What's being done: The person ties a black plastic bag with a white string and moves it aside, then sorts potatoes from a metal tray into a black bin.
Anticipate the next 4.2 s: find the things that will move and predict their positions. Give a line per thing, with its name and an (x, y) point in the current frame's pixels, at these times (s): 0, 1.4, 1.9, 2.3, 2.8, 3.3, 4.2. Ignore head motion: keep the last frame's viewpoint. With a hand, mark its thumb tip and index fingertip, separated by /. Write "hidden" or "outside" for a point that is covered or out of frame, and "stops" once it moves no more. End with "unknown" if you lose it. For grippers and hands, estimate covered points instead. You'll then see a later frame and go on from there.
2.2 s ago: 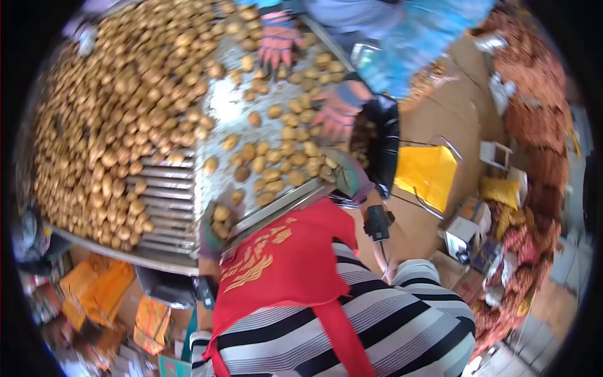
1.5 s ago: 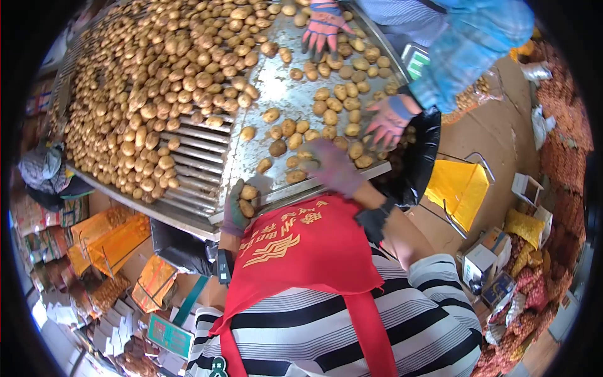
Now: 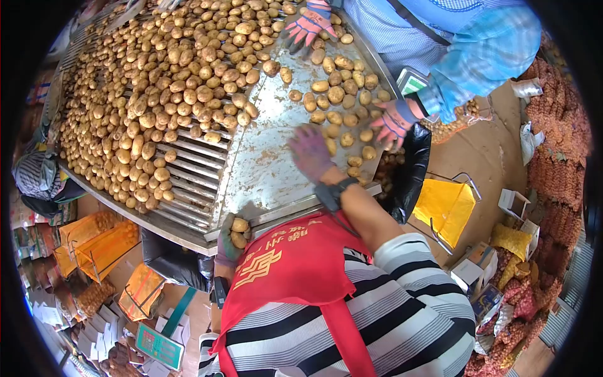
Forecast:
metal divider bar: (287, 209) (287, 209) (287, 209) (287, 209) (287, 209) (287, 209) (330, 138)
pair of small potatoes: (239, 232) (194, 263) (208, 244) hidden hidden hidden hidden
left hand: (229, 215)/(240, 220) (181, 269)/(189, 250) (194, 233)/(202, 229) (257, 219)/(254, 209) (253, 224)/(252, 219) (256, 221)/(252, 217) (307, 169)/(295, 161)
right hand: (294, 153)/(292, 142) (263, 184)/(262, 168) (314, 160)/(312, 136) (328, 150)/(336, 132) (331, 116)/(333, 103) (353, 88)/(373, 75) (375, 148)/(392, 137)

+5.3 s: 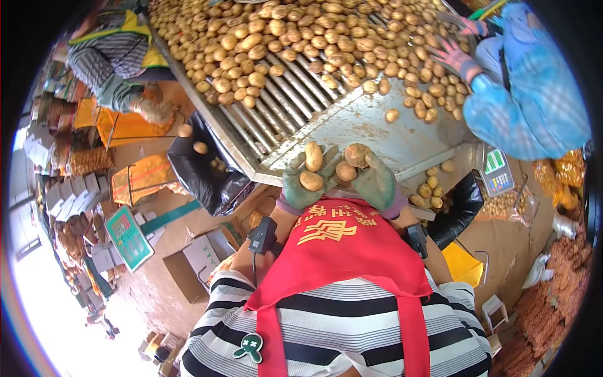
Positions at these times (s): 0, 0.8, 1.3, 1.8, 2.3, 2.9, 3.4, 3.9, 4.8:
handful of yellow potatoes: (313, 170) (291, 175) (212, 186) (255, 183) (238, 196) (220, 236) hidden hidden hidden
round brown potato: (357, 156) (341, 164) (302, 165) (294, 167) (286, 166) hidden hidden hidden hidden
left hand: (299, 154)/(322, 145) (270, 155)/(295, 148) (198, 184)/(208, 168) (238, 167)/(258, 165) (219, 172)/(242, 165) (211, 236)/(214, 228) (220, 195)/(214, 190) (315, 103)/(299, 92) (229, 273)/(234, 274)
right hand: (370, 155)/(354, 148) (353, 146)/(338, 150) (318, 152)/(305, 149) (298, 157)/(289, 170) (292, 157)/(284, 169) (309, 147)/(309, 142) (345, 164)/(344, 161) (377, 170)/(377, 166) (359, 157)/(355, 157)

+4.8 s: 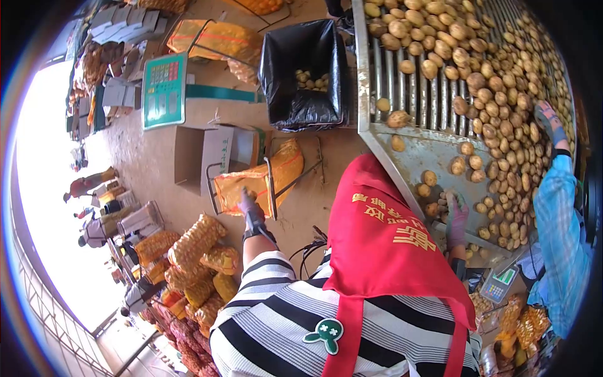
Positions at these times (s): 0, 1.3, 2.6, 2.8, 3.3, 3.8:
left hand: (243, 187)/(245, 189) (316, 174)/(304, 172) (349, 79)/(338, 60) (429, 128)/(429, 110) (441, 180)/(456, 164) (447, 192)/(450, 194)
right hand: (451, 195)/(447, 191) (439, 195)/(438, 189) (474, 189)/(483, 182) (464, 180)/(476, 168) (460, 200)/(473, 190) (475, 183)/(487, 173)

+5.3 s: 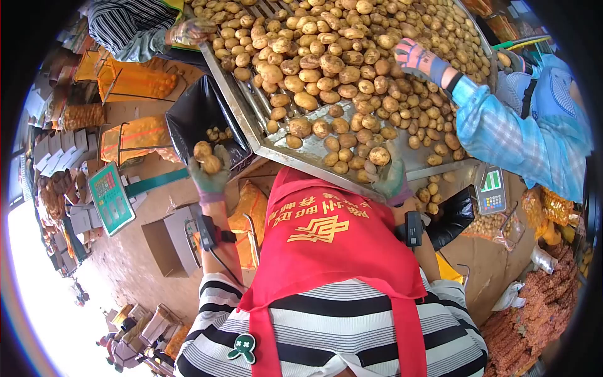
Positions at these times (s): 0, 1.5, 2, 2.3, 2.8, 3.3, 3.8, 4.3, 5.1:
blemished potato: (379, 156) (373, 170) hidden hidden hidden hidden hidden hidden hidden
oblong yellow potato: hidden hidden (285, 141) (290, 157) (272, 153) (252, 149) (304, 163) (277, 178) hidden
round tan potato: hidden hidden hidden hidden hidden (329, 118) (313, 139) (275, 153) hidden
small yellow potato: hidden hidden hidden hidden hidden (341, 140) (354, 163) (320, 147) (288, 151)
left hand: (199, 155)/(208, 145) (309, 116)/(316, 99) (275, 126)/(287, 125) (289, 138)/(279, 128) (301, 124)/(291, 111) (248, 126)/(248, 117) (296, 130)/(322, 135) (258, 151)/(277, 144) (209, 235)/(207, 234)
right hand: (390, 144)/(372, 145) (366, 166)/(364, 156) (323, 140)/(328, 118) (305, 145)/(310, 127) (320, 88)/(328, 64) (344, 112)/(321, 118) (363, 128)/(332, 148) (326, 135)/(315, 135) (266, 136)/(268, 135)

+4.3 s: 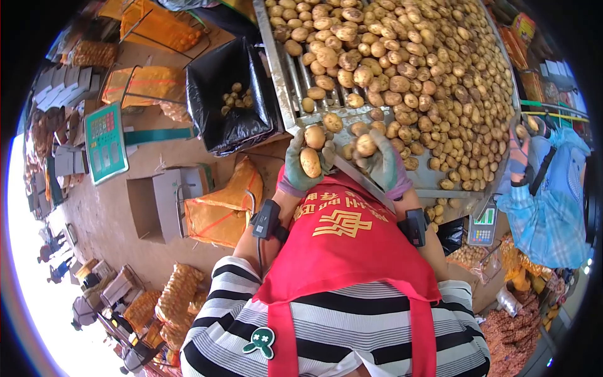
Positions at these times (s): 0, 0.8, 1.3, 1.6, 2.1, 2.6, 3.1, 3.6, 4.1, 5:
small yellow potato: (367, 145) (330, 139) hidden hidden hidden hidden hidden hidden hidden hidden
oval golden potato: hidden hidden (326, 57) (333, 89) (275, 119) hidden hidden hidden hidden hidden
large round potato: hidden hidden hidden (379, 83) (364, 102) (337, 122) (323, 124) hidden hidden hidden
tan potato: hidden hidden hidden hidden hidden hidden hidden hidden (314, 73) (233, 92)
mottled yellow potato: hidden hidden hidden hidden hidden hidden hidden hidden (367, 110) (299, 118)
left hand: (297, 130)/(320, 129) (207, 206)/(204, 204) (324, 78)/(318, 56) (332, 78)/(339, 81) (253, 104)/(271, 100) (347, 127)/(341, 106) (315, 107)/(324, 104) (304, 74)/(296, 63) (306, 65)/(319, 60) (289, 106)/(299, 108)
right hand: (377, 135)/(364, 132) (313, 116)/(310, 117) (345, 123)/(349, 113) (367, 95)/(382, 77) (374, 88)/(351, 91) (384, 112)/(348, 116) (373, 123)/(362, 116) (378, 132)/(369, 127) (369, 116)/(371, 103) (324, 120)/(324, 109)

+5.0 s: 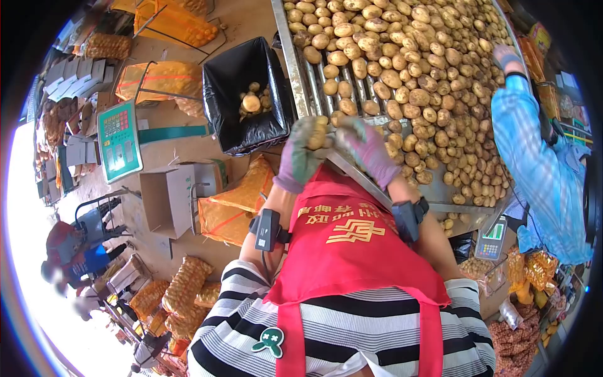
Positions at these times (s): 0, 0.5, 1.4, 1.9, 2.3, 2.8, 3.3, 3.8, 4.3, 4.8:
large oval potato: hidden hidden (414, 146) (375, 144) hidden hidden hidden hidden hidden hidden
handful of tan potatoes: hidden hidden hidden hidden hidden (400, 159) (374, 173) (365, 178) (352, 178) (326, 178)
oblong brown potato: hidden hidden hidden hidden hidden hidden hidden (417, 166) (407, 171) (373, 151)
left hand: (308, 120)/(318, 122) (343, 97)/(340, 81) (407, 121)/(423, 134) (386, 127)/(384, 132) (418, 139)/(414, 120) (401, 145)/(413, 138) (374, 152)/(391, 155) (358, 152)/(381, 156) (344, 150)/(373, 154) (315, 153)/(336, 148)
right hand: (342, 135)/(343, 123) (395, 166)/(398, 157) (438, 156)/(435, 150) (413, 155)/(426, 141) (437, 183)/(447, 178) (453, 172)/(453, 166) (460, 178)/(468, 178) (415, 171)/(424, 157) (421, 169)/(399, 165) (386, 139)/(362, 145)

